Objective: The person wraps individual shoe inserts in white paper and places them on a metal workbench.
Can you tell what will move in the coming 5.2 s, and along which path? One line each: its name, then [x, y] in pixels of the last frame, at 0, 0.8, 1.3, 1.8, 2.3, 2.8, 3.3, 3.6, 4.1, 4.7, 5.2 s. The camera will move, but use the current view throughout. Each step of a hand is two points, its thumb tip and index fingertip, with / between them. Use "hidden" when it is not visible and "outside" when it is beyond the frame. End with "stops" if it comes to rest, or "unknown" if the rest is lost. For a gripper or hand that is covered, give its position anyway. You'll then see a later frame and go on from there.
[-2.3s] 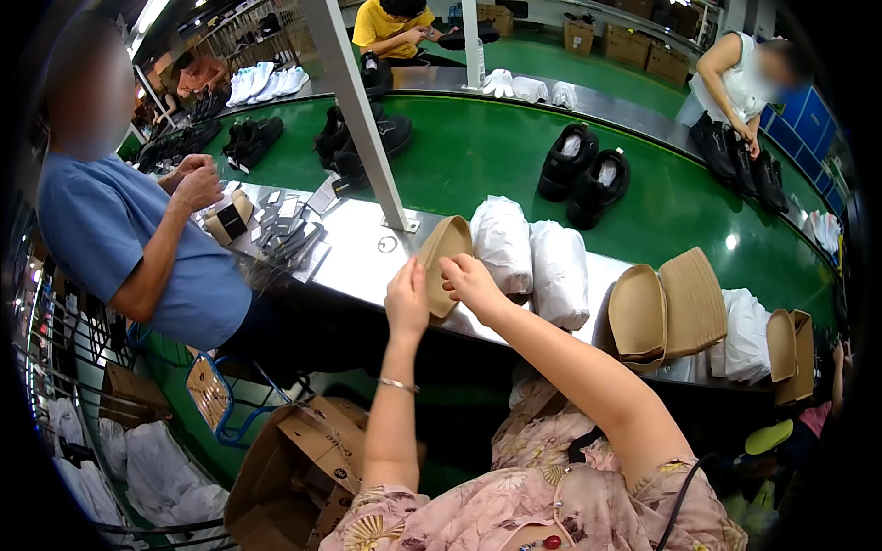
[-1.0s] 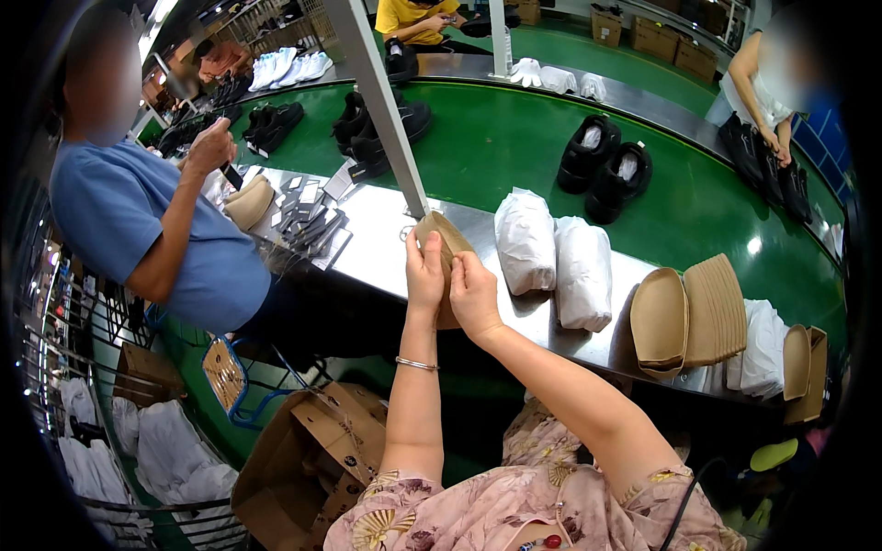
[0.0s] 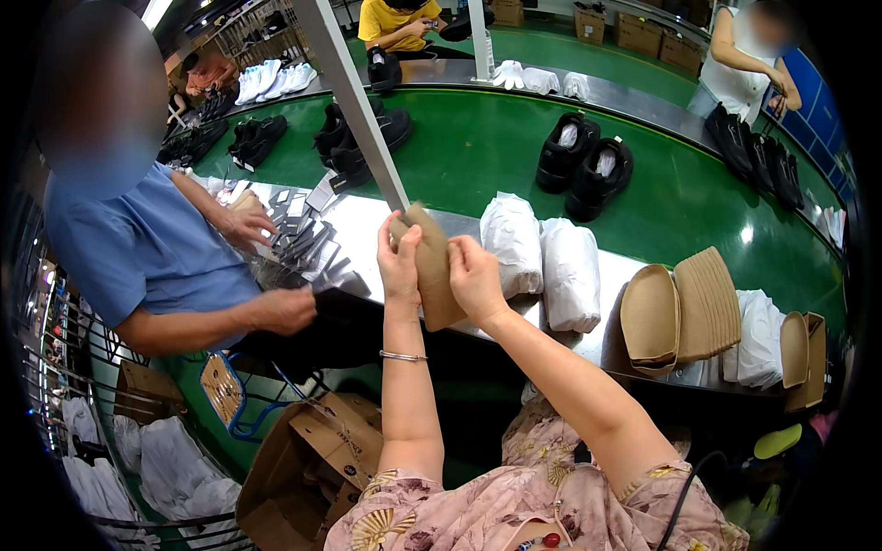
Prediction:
brown cardboard shoe insert stack: [430, 262] [405, 257] [433, 254] stops
brown cardboard shoe insert: [437, 270] [683, 299] [749, 378] [742, 440] [711, 452] [718, 457] [716, 461] [745, 441] [746, 419] [731, 435] [724, 459]
white wrapping paper sheet: hidden hidden hidden [715, 546] [618, 546] [616, 547] [730, 522] [748, 493] [750, 470] [729, 479] [739, 481]
left hand: [410, 230]/[397, 216] [404, 209]/[393, 203] [462, 195]/[451, 179] [743, 419]/[744, 425] [713, 433]/[710, 437] [723, 438]/[720, 441] [720, 445]/[716, 450] [734, 439]/[729, 444] [733, 427]/[734, 428] [720, 430]/[721, 433] [725, 457]/[733, 436]
right hand: [454, 246]/[454, 251] [725, 303]/[715, 292] [771, 389]/[767, 375] [745, 455]/[747, 442] [644, 547]/[644, 544] [631, 548]/[632, 546] [708, 518]/[719, 514] [710, 479]/[718, 474] [725, 445]/[761, 425] [717, 478]/[740, 454] [693, 494]/[736, 472]

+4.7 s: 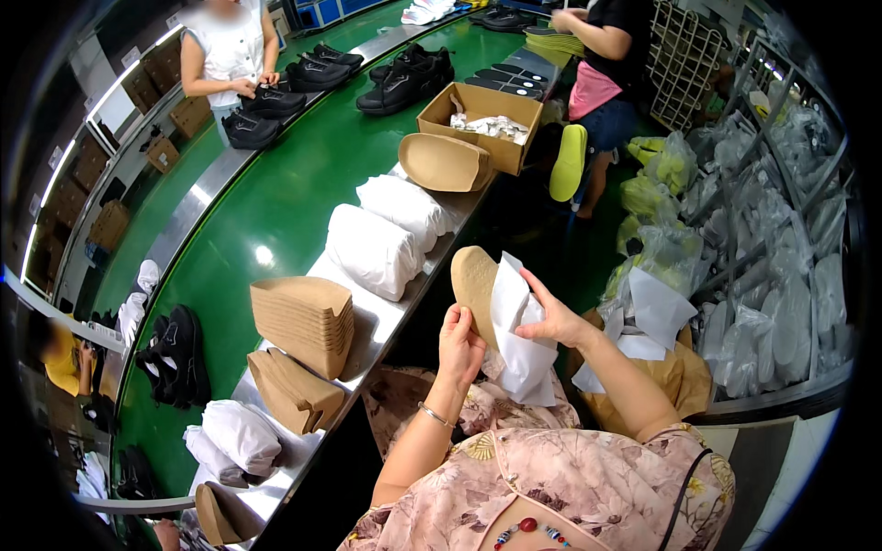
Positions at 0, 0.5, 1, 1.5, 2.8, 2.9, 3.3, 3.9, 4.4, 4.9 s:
brown cardboard shoe insert: [480, 296] [510, 305] [501, 302] [478, 279] [495, 272] [490, 260] [461, 263] [440, 272] [428, 282] [390, 252]
white wrapping paper sheet: [521, 331] [538, 308] [511, 307] [482, 284] [500, 281] [496, 269] [467, 275] [446, 288] [436, 298] [392, 263]
left hand: [465, 310]/[471, 307] [507, 304]/[487, 287] [463, 281]/[457, 286] [465, 289]/[441, 272] [452, 289]/[415, 266] [492, 308]/[449, 277] [448, 281]/[459, 256] [405, 292]/[450, 269] [419, 308]/[439, 273] [387, 260]/[399, 242]
right hand: [519, 335]/[520, 274] [538, 346]/[533, 296] [529, 342]/[542, 279] [501, 334]/[514, 275] [498, 285]/[521, 224] [492, 281]/[529, 214] [504, 251]/[485, 240] [483, 250]/[461, 258] [448, 252]/[429, 231] [448, 295]/[440, 238]

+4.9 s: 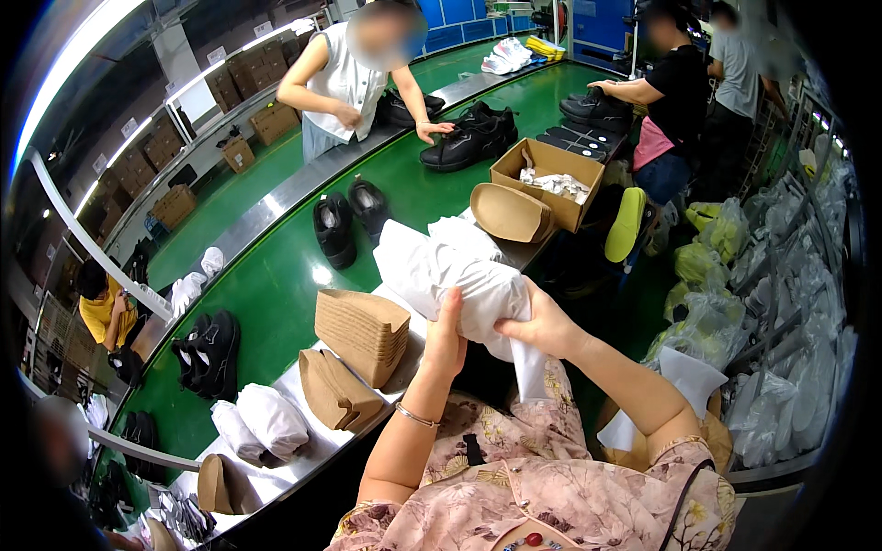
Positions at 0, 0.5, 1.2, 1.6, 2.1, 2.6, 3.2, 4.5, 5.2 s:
brown cardboard shoe insert: [455, 282] [477, 272] [478, 290] [454, 293] [473, 301] [458, 297] [460, 299] [371, 294] [366, 263]
white wrapping paper sheet: [459, 285] [477, 272] [478, 290] [454, 293] [473, 301] [458, 297] [460, 299] [371, 294] [366, 263]
left hand: [452, 287]/[464, 275] [447, 280]/[470, 261] [467, 309]/[499, 281] [472, 325]/[474, 293] [476, 330]/[507, 297] [471, 330]/[484, 304] [473, 333]/[481, 305] [336, 291]/[307, 271] [292, 333]/[280, 319]
right hand: [498, 327]/[500, 278] [511, 299]/[513, 291] [530, 325]/[520, 272] [550, 320]/[519, 305] [550, 304]/[519, 283] [558, 318]/[534, 310] [544, 320]/[514, 312] [419, 336]/[408, 297] [388, 312]/[419, 246]

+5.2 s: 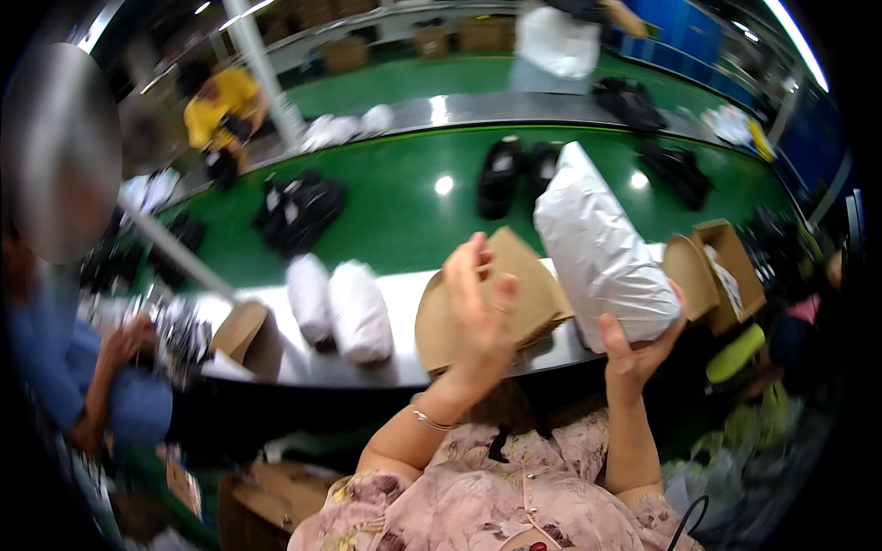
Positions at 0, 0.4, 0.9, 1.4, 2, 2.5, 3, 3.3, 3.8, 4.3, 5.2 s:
brown cardboard shoe insert: [604, 251] [313, 274] [310, 283] [297, 295] stops
white wrapping paper sheet: [604, 251] [313, 274] [310, 283] [297, 295] stops
white paper-wrapped shoe insert: [606, 286] [606, 286] [606, 286] [606, 286] [670, 171] [623, 118] [602, 101] [610, 94] [713, 82] stops
white paper-wrapped shoe insert: [636, 276] [636, 276] [636, 276] [636, 276] [636, 276] [636, 276] [636, 276] [636, 276] [636, 276] [636, 276] [638, 243]
left hand: [507, 277]/[480, 243] [290, 319]/[288, 291] [285, 305]/[290, 292] [253, 301]/[245, 290] [582, 167]/[562, 142] [405, 242]/[389, 209] [326, 287]/[307, 272] [327, 282]/[298, 265] [309, 276]/[283, 258] [355, 279]/[330, 246] [663, 236]/[658, 248]
right hand: [607, 319]/[667, 278] [320, 346]/[348, 292] [303, 334]/[308, 311] [622, 305]/[670, 288] [659, 212]/[693, 201] [613, 133]/[634, 132] [588, 146]/[596, 128] [591, 150]/[595, 128] [585, 132]/[605, 98] [667, 311]/[690, 293] [655, 295]/[688, 291]

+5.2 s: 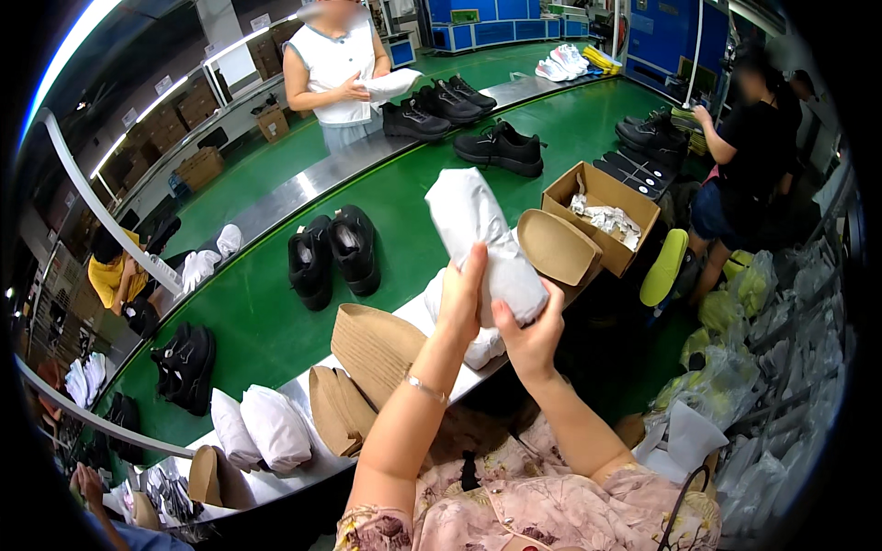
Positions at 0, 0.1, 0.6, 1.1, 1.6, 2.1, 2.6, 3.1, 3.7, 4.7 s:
white paper-wrapped shoe insert: [485, 245] [479, 233] [481, 280] [473, 294] [465, 223] [425, 219] [410, 225] [428, 191] [423, 212] [412, 204]
left hand: [472, 245]/[489, 250] [454, 224]/[493, 237] [469, 258]/[487, 283] [437, 248]/[482, 278] [403, 219]/[377, 220] [389, 197]/[379, 204] [361, 205]/[353, 216] [329, 234]/[311, 245] [282, 294]/[270, 288] [267, 290]/[257, 269]
right hand: [491, 306]/[534, 278] [475, 296]/[520, 269] [530, 233]/[522, 220] [529, 248]/[521, 237] [515, 213]/[516, 210] [462, 214]/[460, 221] [451, 222]/[445, 219] [463, 194]/[465, 193] [443, 209]/[448, 209] [453, 181]/[464, 171]

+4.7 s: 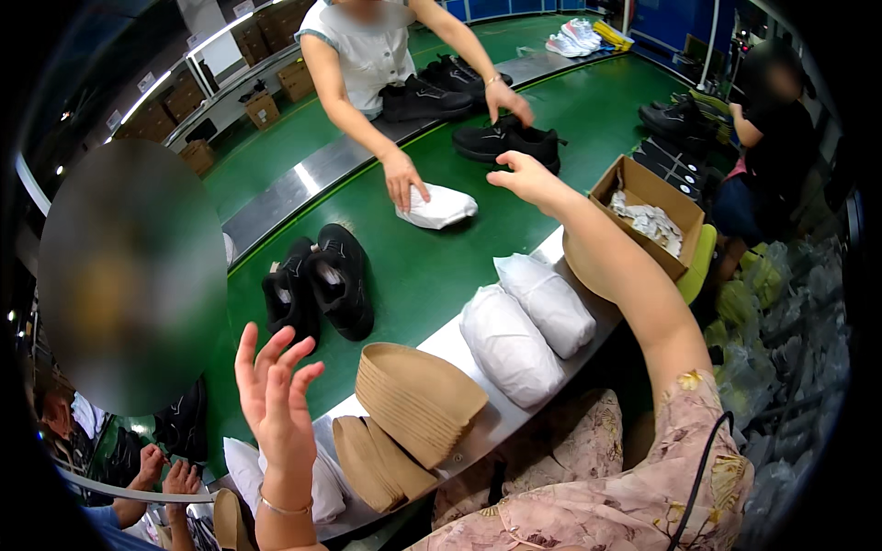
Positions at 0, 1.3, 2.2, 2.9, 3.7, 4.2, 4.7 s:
brown cardboard shoe insert: [584, 267] [584, 267] [585, 214] [635, 432] [627, 428] [634, 401] [619, 410]
white wrapping paper sheet: hidden [715, 437] [715, 437] [715, 437] [726, 416] [643, 467] [617, 494]
left hand: [272, 369]/[253, 327] [614, 295]/[594, 274] [595, 233]/[590, 237] [626, 424]/[630, 423] [626, 431]/[630, 411] [618, 431]/[620, 432] [590, 440]/[597, 444]
right hand: [490, 179]/[498, 164] [639, 250]/[642, 240] [613, 236]/[609, 223] [692, 432]/[692, 426] [705, 425]/[709, 427] [626, 502]/[634, 495] [649, 447]/[655, 442]

